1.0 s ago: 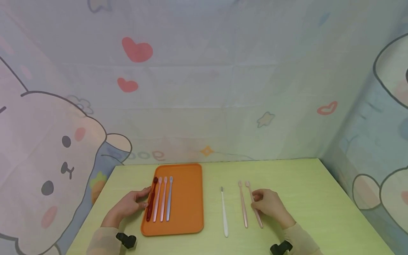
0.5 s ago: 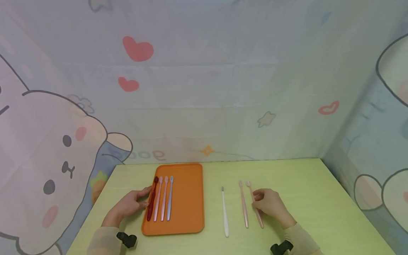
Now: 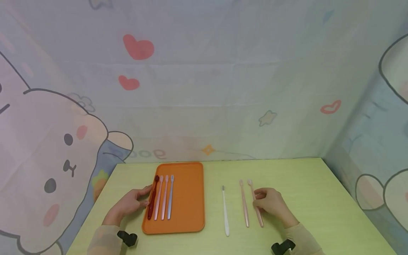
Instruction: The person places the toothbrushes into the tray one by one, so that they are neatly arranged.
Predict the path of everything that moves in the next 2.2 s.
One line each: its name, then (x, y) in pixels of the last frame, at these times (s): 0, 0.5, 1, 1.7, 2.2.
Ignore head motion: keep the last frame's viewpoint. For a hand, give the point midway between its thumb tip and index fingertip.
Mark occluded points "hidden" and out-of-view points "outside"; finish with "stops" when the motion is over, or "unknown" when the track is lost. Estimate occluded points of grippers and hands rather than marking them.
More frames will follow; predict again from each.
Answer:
pink toothbrush: (256, 203) (255, 203) (250, 201) (234, 200) (221, 201)
right hand: (250, 194) (249, 193) (244, 191) (229, 191) (217, 190)

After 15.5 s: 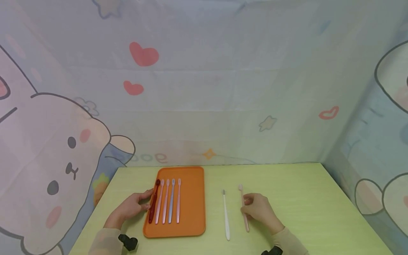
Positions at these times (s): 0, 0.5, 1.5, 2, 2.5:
pink toothbrush: (244, 208) (243, 206) (226, 203) (209, 202) (196, 202)
right hand: (240, 199) (238, 197) (222, 192) (206, 191) (194, 193)

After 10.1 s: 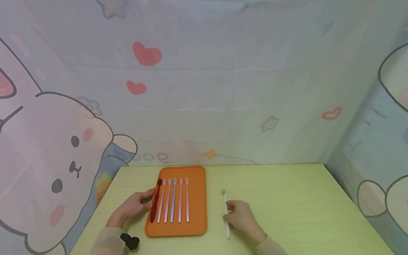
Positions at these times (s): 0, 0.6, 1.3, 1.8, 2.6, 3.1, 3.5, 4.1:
white toothbrush: (226, 214) (226, 214) (227, 212) (227, 210) (218, 205) (211, 203) (206, 203) (199, 200)
right hand: (223, 205) (223, 204) (225, 203) (224, 200) (215, 197) (208, 194) (204, 193) (198, 191)

